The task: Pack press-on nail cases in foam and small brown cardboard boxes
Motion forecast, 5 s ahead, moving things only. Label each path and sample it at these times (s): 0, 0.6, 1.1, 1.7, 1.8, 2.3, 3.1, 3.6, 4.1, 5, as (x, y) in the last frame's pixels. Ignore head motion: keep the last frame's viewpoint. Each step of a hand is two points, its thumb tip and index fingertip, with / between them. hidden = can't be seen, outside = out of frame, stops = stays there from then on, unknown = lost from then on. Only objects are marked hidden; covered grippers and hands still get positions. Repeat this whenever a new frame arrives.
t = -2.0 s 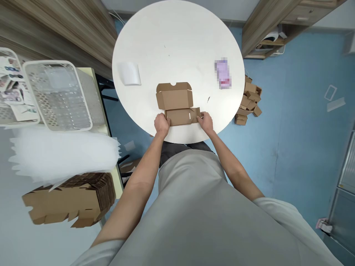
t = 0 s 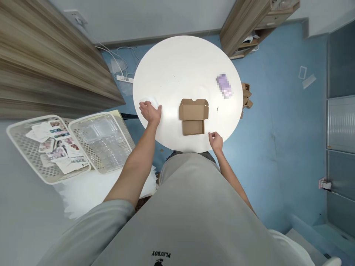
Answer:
small brown cardboard box: (194, 117) (195, 118) (198, 117) (194, 115) (193, 115) (193, 117) (196, 126) (198, 133) (197, 134) (196, 138)
white foam-wrapped packet: (149, 104) (169, 116) (193, 131) (195, 126) (194, 126) (196, 127) (196, 127) hidden hidden hidden
left hand: (161, 106)/(153, 102) (166, 111)/(168, 113) (189, 132)/(190, 132) (189, 129)/(190, 129) (189, 129)/(190, 130) (182, 119)/(177, 115) (188, 126)/(182, 118) (189, 142)/(184, 131) (189, 148)/(187, 140) (191, 144)/(189, 145)
right hand: (210, 131)/(210, 135) (195, 130)/(196, 131) (195, 133)/(194, 134) (198, 126)/(199, 130) (197, 127)/(197, 129) (205, 120)/(206, 122) (204, 124)/(202, 116) (210, 138)/(205, 127) (207, 145)/(208, 132) (205, 141)/(203, 143)

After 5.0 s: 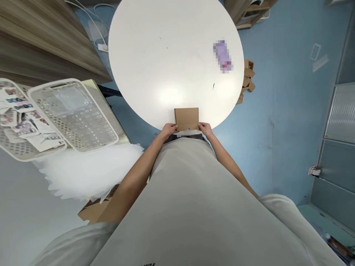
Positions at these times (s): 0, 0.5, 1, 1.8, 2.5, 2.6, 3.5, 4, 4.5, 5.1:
small brown cardboard box: (187, 119) (188, 116) (194, 108) (198, 108) (209, 115) (209, 116) (209, 117) (204, 126) (203, 131) (233, 115)
left hand: (181, 125)/(179, 127) (181, 124)/(181, 124) (187, 118)/(185, 118) (191, 123)/(187, 119) (191, 119)/(189, 122) (191, 119)/(189, 122) (190, 113)/(185, 112) (186, 121)/(183, 122) (185, 121)/(185, 121) (210, 116)/(201, 105)
right hand: (197, 123)/(195, 125) (196, 122)/(196, 123) (202, 112)/(200, 112) (206, 110)/(203, 104) (209, 110)/(210, 114) (209, 110)/(210, 114) (206, 106)/(209, 112) (202, 113)/(206, 118) (203, 116)/(201, 112) (224, 111)/(220, 108)

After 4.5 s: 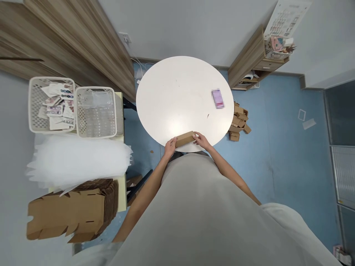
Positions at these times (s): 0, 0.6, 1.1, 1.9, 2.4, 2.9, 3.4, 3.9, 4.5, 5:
small brown cardboard box: (185, 139) (209, 127) (264, 108) (291, 112) (291, 112) (291, 112) (291, 112) (291, 112) hidden hidden
left hand: (177, 136)/(178, 137) (197, 134)/(193, 125) (225, 122)/(216, 117) (246, 138)/(242, 136) (240, 136)/(235, 135) (229, 135)/(227, 133) (198, 139)/(198, 140) (174, 149)/(174, 151) (120, 129)/(120, 129) (111, 101)/(94, 95)
right hand: (193, 135)/(193, 133) (211, 134)/(210, 132) (234, 121)/(230, 121) (257, 136)/(255, 136) (245, 129)/(244, 130) (231, 124)/(228, 125) (206, 132)/(204, 132) (183, 137)/(182, 138) (163, 129)/(164, 129) (148, 132)/(152, 133)

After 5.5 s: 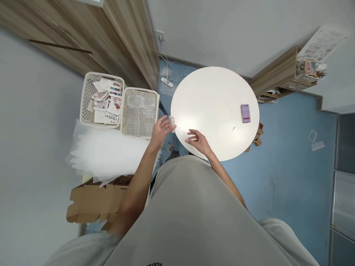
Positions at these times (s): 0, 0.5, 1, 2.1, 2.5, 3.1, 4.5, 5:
clear plastic nail case: (171, 123) (194, 146) (198, 146) (196, 140) (197, 140) (206, 139) (193, 138) (193, 130)
left hand: (176, 125)/(167, 115) (197, 145)/(191, 139) (200, 141)/(190, 133) (195, 136)/(190, 133) (195, 140)/(191, 137) (209, 144)/(204, 141) (190, 140)/(188, 140) (135, 133)/(134, 132)
right hand: (185, 140)/(187, 130) (192, 153)/(190, 136) (201, 156)/(198, 139) (203, 139)/(200, 139) (202, 139)/(200, 140) (202, 138)/(198, 142) (195, 136)/(196, 138) (199, 129)/(199, 129)

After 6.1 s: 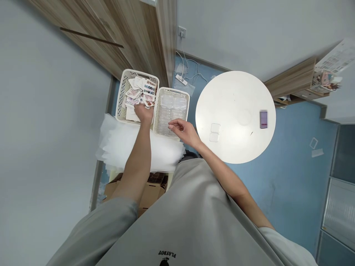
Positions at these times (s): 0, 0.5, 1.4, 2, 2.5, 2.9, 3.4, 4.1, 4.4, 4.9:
card of red-brown press-on nails: (148, 103) (142, 109) (226, 133) (238, 143) (240, 140) (238, 140) (238, 143) (235, 141) (236, 144) (231, 141)
left hand: (151, 106)/(149, 105) (140, 111)/(142, 113) (228, 139)/(223, 141) (235, 144)/(229, 145) (243, 140)/(233, 135) (242, 141)/(234, 132) (245, 142)/(238, 136) (243, 139)/(232, 135) (244, 140)/(234, 136) (232, 137)/(224, 136)
right hand: (168, 125)/(167, 125) (165, 131)/(165, 132) (231, 135)/(227, 138) (245, 140)/(240, 140) (247, 142)/(240, 139) (244, 140)/(237, 138) (239, 142)/(230, 145) (237, 140)/(230, 140) stops

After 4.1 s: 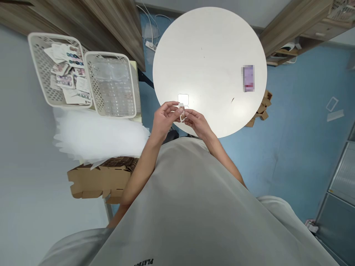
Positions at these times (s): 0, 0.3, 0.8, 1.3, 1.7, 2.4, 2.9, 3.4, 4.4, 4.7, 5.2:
clear plastic nail case: (184, 102) (184, 102) (184, 102) (184, 102) (184, 102) (183, 105) (186, 116) (188, 116) (180, 114) (172, 96) (173, 86)
card of red-brown press-on nails: (182, 112) (184, 115) (183, 113) (181, 115) (183, 111) (182, 113) (186, 119) (188, 117) (180, 114) (173, 97) (174, 86)
left hand: (184, 107)/(179, 104) (187, 109)/(181, 105) (181, 107)/(177, 108) (180, 115)/(178, 114) (178, 113)/(177, 109) (177, 111)/(175, 105) (182, 113)/(182, 111) (185, 117)/(181, 110) (180, 115)/(175, 111) (167, 106)/(166, 103) (158, 105)/(161, 103)
right hand: (183, 110)/(182, 112) (182, 111)/(181, 115) (185, 112)/(186, 113) (182, 117)/(183, 118) (185, 112)/(186, 114) (186, 109)/(187, 106) (189, 111)/(189, 110) (192, 115)/(193, 108) (183, 117)/(184, 115) (175, 100)/(176, 99) (176, 91)/(178, 88)

